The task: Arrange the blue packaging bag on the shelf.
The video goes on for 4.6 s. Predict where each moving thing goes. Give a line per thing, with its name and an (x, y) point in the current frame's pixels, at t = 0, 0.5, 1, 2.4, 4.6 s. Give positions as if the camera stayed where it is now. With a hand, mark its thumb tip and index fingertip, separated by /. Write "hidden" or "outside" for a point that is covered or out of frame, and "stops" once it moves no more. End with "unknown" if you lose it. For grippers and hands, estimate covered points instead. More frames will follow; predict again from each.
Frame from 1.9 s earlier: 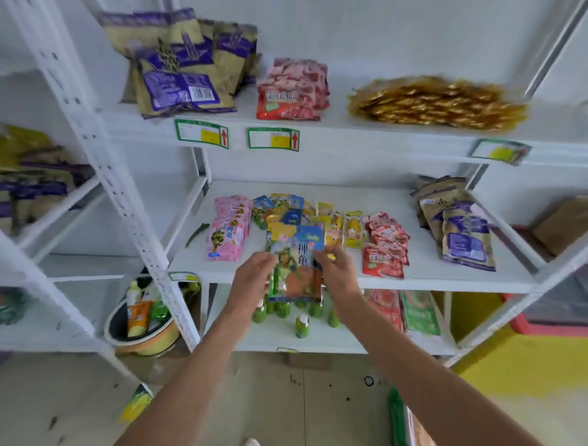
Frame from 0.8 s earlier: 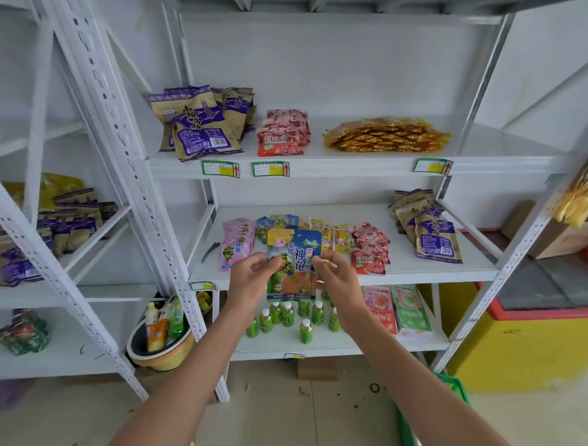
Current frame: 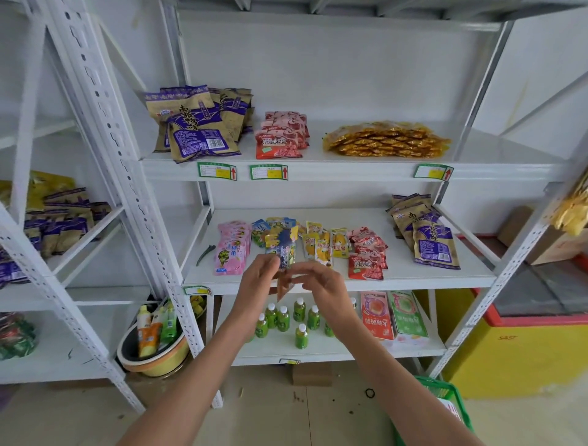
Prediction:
blue turtle snack bag: (285, 262) (285, 263) (284, 265) (274, 289) (280, 254)
left hand: (278, 257)/(283, 260) (271, 256)/(279, 256) (272, 257)/(280, 256) (261, 284)/(262, 297) (275, 257)/(260, 249)
right hand: (310, 282)/(292, 271) (303, 277)/(305, 275) (305, 280)/(304, 289) (291, 299)/(294, 315) (305, 205)/(304, 204)

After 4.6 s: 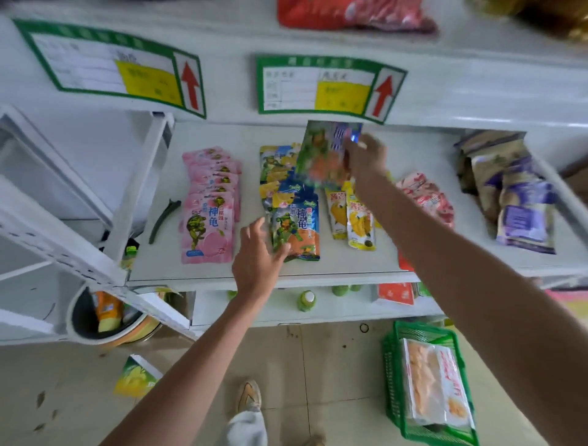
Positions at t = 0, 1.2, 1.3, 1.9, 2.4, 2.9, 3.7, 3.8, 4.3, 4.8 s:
blue turtle snack bag: (327, 154) outside outside outside outside (555, 401) outside outside (355, 445) (313, 286)
left hand: (287, 237)/(260, 218) outside outside outside/(522, 417) (544, 378)/(550, 385) (465, 322)/(412, 303) (404, 373)/(395, 386) (382, 377)/(385, 388) (332, 390)/(324, 377) (296, 283)/(291, 294)
right hand: (346, 139)/(345, 138) outside outside outside (536, 418)/(523, 405) (505, 361)/(495, 365) (434, 409)/(428, 439) (423, 415)/(416, 440) outside/(321, 431) (329, 303)/(332, 317)

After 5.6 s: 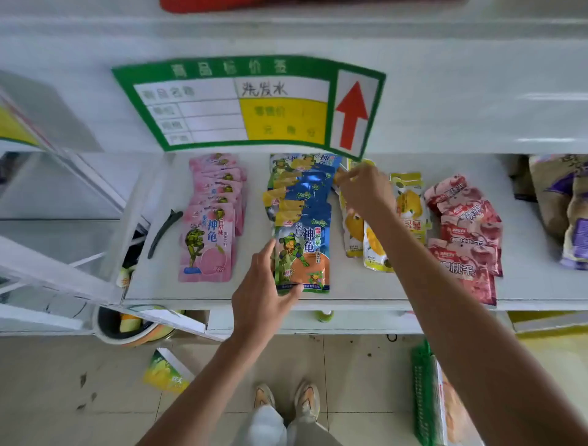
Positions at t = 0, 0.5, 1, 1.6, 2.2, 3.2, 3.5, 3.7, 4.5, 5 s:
blue turtle snack bag: (296, 163) (293, 160) (358, 145) (278, 440) hidden hidden hidden hidden outside (298, 277)
left hand: (300, 283)/(271, 239) (299, 282)/(289, 247) (303, 274)/(290, 240) (281, 347)/(284, 352) outside unknown
right hand: (346, 181)/(346, 187) (324, 164)/(332, 168) (396, 119)/(393, 117) (325, 324)/(326, 320) outside unknown

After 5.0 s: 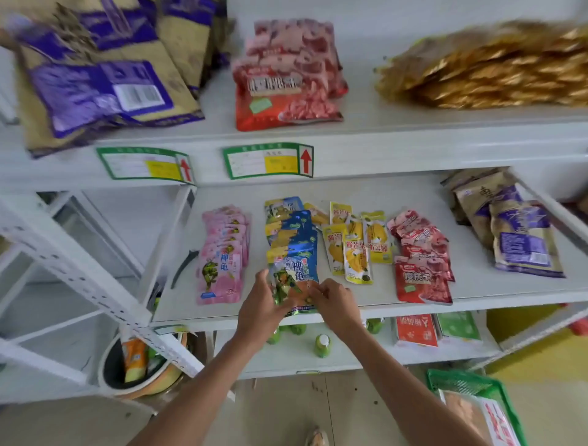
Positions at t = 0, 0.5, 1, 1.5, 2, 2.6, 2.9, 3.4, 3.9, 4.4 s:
blue turtle snack bag: (294, 279) (286, 264) (286, 264) (286, 264) (286, 264) hidden hidden hidden hidden hidden
blue turtle snack bag: (284, 206) (284, 206) (279, 209) (325, 177) (312, 301) outside (329, 434) (369, 413) (348, 342) (291, 333)
left hand: (307, 295)/(276, 271) (298, 296)/(285, 272) (297, 296)/(286, 275) (296, 291)/(286, 268) (282, 288)/(291, 294) (264, 445)/(267, 424) (310, 441)/(307, 442) (394, 440)/(380, 429) (359, 381)/(316, 326) (269, 350)/(287, 355)
right hand: (312, 286)/(319, 299) (314, 200)/(318, 202) (285, 206)/(298, 198) (326, 164)/(334, 162) (315, 293)/(317, 276) outside outside (426, 438)/(411, 444) (390, 405)/(373, 393) (345, 404)/(345, 378)

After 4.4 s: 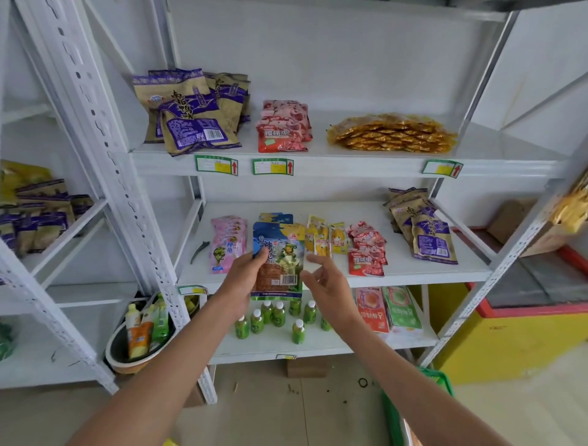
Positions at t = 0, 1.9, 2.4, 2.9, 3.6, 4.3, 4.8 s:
blue turtle snack bag: (278, 260) hidden (285, 270) (285, 270) hidden hidden hidden
blue turtle snack bag: (270, 216) (270, 216) (276, 216) (286, 216) (250, 293) (317, 299) (310, 287)

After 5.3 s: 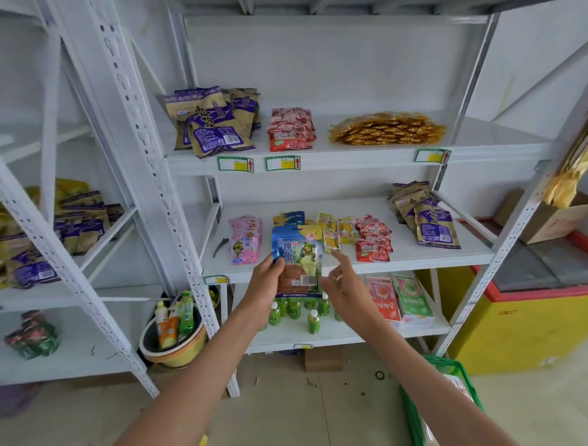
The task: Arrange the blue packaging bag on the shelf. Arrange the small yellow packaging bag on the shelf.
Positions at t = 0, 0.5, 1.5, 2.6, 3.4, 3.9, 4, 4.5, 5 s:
blue turtle snack bag: (297, 260) (315, 265) (297, 245) (288, 240) (288, 240) (288, 240) (288, 240) (288, 240) hidden
small yellow mango snack bag: (332, 235) (332, 235) (332, 235) (332, 235) (353, 242) (327, 232) (333, 238) (384, 348) (429, 380)
left hand: (282, 258)/(290, 254) (299, 260)/(304, 254) (293, 261)/(286, 255) (282, 249)/(273, 247) (356, 232)/(355, 232) (320, 205)/(307, 222) (326, 210)/(322, 227) (380, 329)/(379, 335) (433, 365)/(431, 365)
right hand: (323, 275)/(329, 249) (331, 276)/(332, 281) (311, 260)/(313, 266) (329, 240)/(338, 239) (352, 224)/(353, 235) (316, 216)/(320, 234) (322, 222)/(325, 238) (381, 352)/(374, 359) (435, 385)/(428, 387)

